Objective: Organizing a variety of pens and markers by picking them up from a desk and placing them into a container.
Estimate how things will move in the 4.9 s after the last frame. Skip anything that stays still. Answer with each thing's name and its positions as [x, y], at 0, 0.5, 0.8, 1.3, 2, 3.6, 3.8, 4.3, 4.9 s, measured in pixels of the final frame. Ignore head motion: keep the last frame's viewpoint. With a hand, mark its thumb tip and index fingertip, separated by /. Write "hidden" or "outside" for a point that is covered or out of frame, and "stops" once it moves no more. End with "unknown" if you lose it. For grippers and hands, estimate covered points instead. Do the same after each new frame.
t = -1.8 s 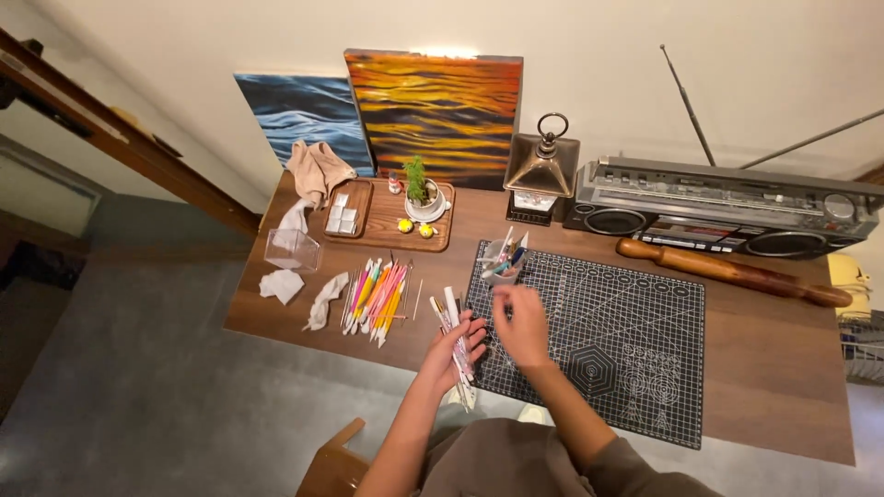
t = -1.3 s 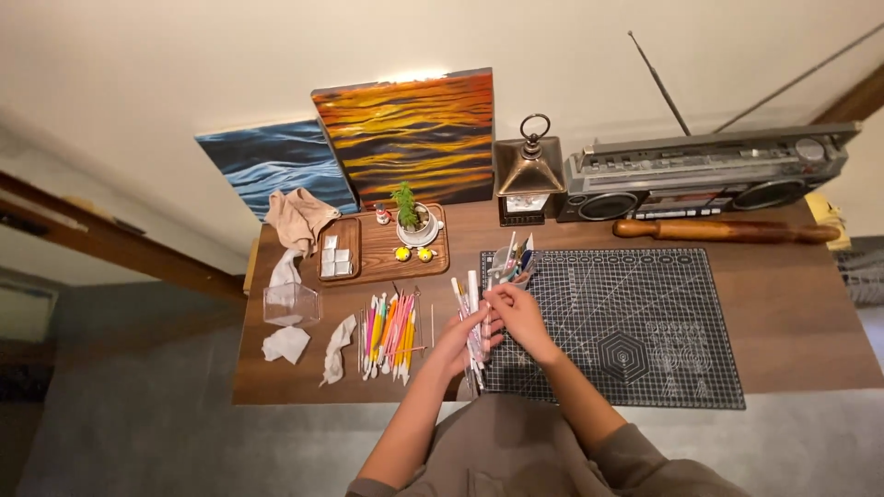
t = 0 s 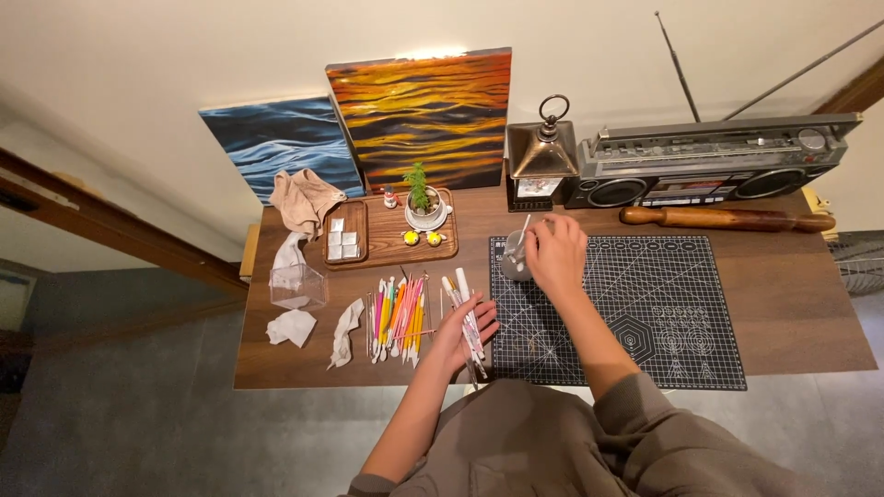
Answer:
bunch of white pens and tools: [468, 324] [468, 326] [474, 324] [474, 330] [472, 330] hidden hidden hidden [558, 269]
thick white marker: [466, 298] [465, 300] [476, 298] [484, 293] [517, 276] hidden hidden hidden hidden
right hand: [530, 232]/[530, 235] [519, 240]/[525, 243] [512, 265]/[503, 261] [476, 281]/[480, 277] [524, 255]/[526, 250] unknown

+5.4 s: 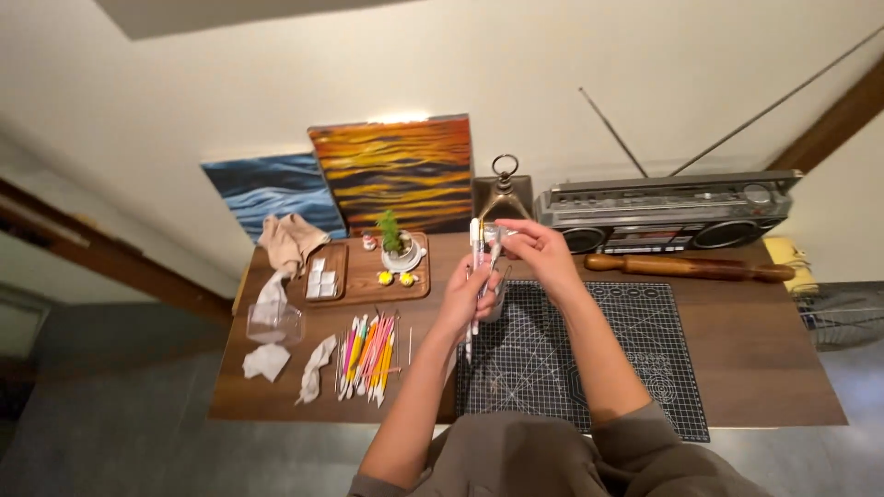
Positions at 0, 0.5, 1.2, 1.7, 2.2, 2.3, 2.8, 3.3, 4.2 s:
bunch of white pens and tools: [477, 283] [472, 278] [478, 278] [465, 299] [455, 313] [452, 315] [434, 316] [447, 301] [443, 320]
silver craft knife: [495, 255] [493, 264] [506, 273] [497, 291] [488, 308] [485, 311] [461, 303] [463, 276] [473, 288]
translucent knife cap: hidden [493, 234] [620, 181] [591, 230] [535, 253] [522, 259] [472, 278] [471, 245] [488, 247]
white-capped gel pen: [475, 255] [468, 256] [473, 259] [464, 281] [457, 294] [454, 296] [435, 297] [445, 278] [449, 302]
left hand: [487, 263]/[490, 256] [484, 266]/[488, 259] [499, 287]/[505, 277] [480, 304]/[494, 292] [470, 322]/[483, 311] [468, 324]/[480, 313] [450, 316]/[462, 304] [458, 275]/[467, 270] [462, 305]/[472, 303]
right hand: [501, 240]/[498, 216] [495, 250]/[498, 209] [624, 181]/[620, 166] [599, 228]/[592, 213] [533, 255]/[541, 223] [519, 260]/[531, 224] [483, 271]/[487, 252] [481, 267]/[489, 234] [474, 271]/[474, 261]

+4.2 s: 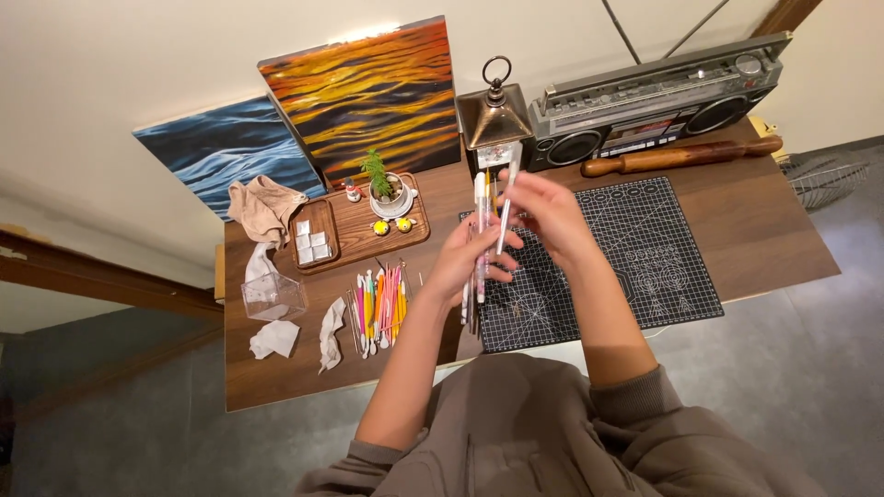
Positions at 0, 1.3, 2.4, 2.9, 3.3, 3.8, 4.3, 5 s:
bunch of white pens and tools: [478, 248] [444, 265] hidden hidden hidden [492, 267] [458, 285] [461, 287]
white-capped gel pen: [481, 228] [442, 249] hidden hidden hidden [499, 192] [525, 176] [529, 174]
thin white metal-tipped tool: hidden hidden hidden hidden hidden [492, 267] [458, 285] [461, 287]
left hand: [497, 228]/[504, 225] [451, 236]/[462, 231] [609, 174]/[611, 177] unknown
right hand: [507, 187]/[500, 178] [487, 203]/[480, 202] unknown

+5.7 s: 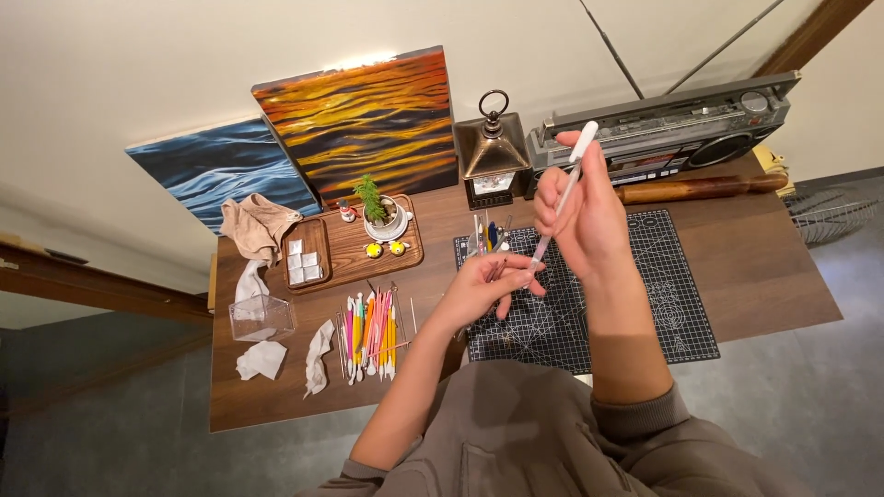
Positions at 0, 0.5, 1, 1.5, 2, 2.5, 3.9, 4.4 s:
bunch of white pens and tools: hidden hidden [466, 320] [457, 306] [451, 295] [456, 273] [474, 281] hidden
white-capped gel pen: [562, 197] [558, 196] [551, 205] [533, 216] [499, 240] hidden hidden hidden
thin white metal-tipped tool: hidden hidden hidden hidden [451, 295] [456, 273] [474, 288] [527, 237]
left hand: [529, 277]/[539, 264] [526, 271]/[538, 260] [521, 266]/[531, 258] [504, 269]/[511, 262] [437, 261]/[442, 247] [447, 244]/[454, 221] [481, 256]/[488, 237] [427, 235]/[427, 211]
right hand: [596, 145]/[561, 139] [589, 141]/[557, 136] [583, 155]/[563, 178] [561, 170]/[531, 183] [496, 233]/[502, 235] [488, 234]/[499, 227] [480, 242]/[478, 233] [562, 220]/[565, 213]

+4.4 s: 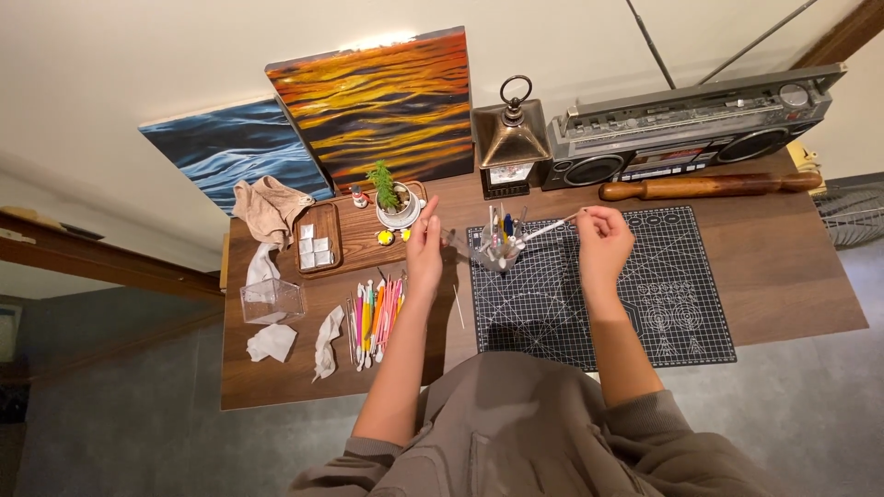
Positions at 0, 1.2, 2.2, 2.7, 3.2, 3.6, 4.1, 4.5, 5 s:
clear plastic pen cup: [497, 248] [497, 248] [497, 248] [497, 248] [497, 248] [497, 248] [503, 252] [525, 249] [684, 233]
thin white metal-tipped tool: [541, 231] [513, 239] hidden hidden hidden hidden hidden hidden hidden
thin pale stick: hidden hidden [430, 308] [427, 301] [517, 275] [523, 241] hidden hidden hidden
left hand: [438, 225]/[438, 201] [448, 263]/[446, 260] [404, 303]/[396, 293] [393, 323]/[390, 316] [491, 271]/[491, 262] [489, 255]/[490, 250] [484, 267]/[474, 241] [482, 281]/[488, 242] [500, 289]/[495, 271]
right hand: [579, 214]/[583, 207] [527, 235]/[521, 230] [427, 300]/[434, 295] [429, 306]/[436, 306] [526, 277]/[521, 270] [537, 253]/[539, 250] [520, 267]/[530, 242] [499, 272]/[529, 241] [633, 248]/[670, 231]

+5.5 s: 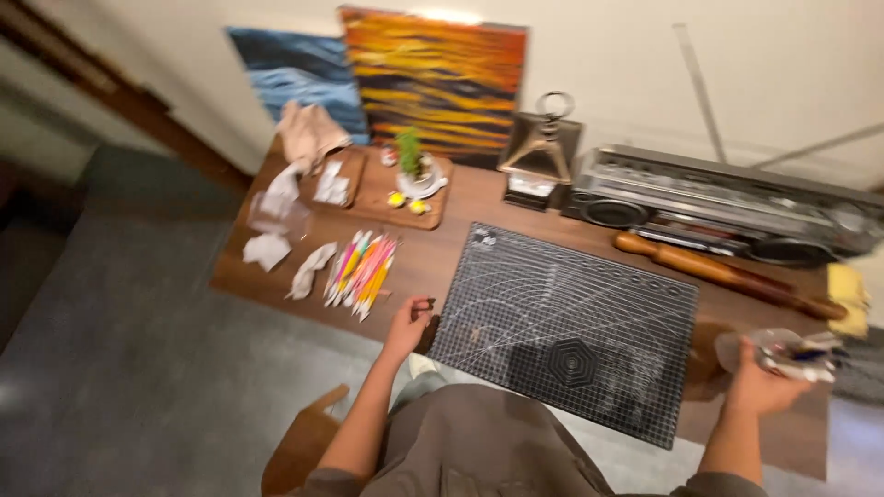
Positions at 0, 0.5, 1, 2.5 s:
left hand: [428, 311]/[429, 297] [337, 272]/[338, 262] [303, 258]/[310, 245] [226, 237]/[235, 233]
right hand: [747, 333]/[807, 361] [473, 288]/[479, 283] [375, 251]/[385, 247] [224, 244]/[237, 233]

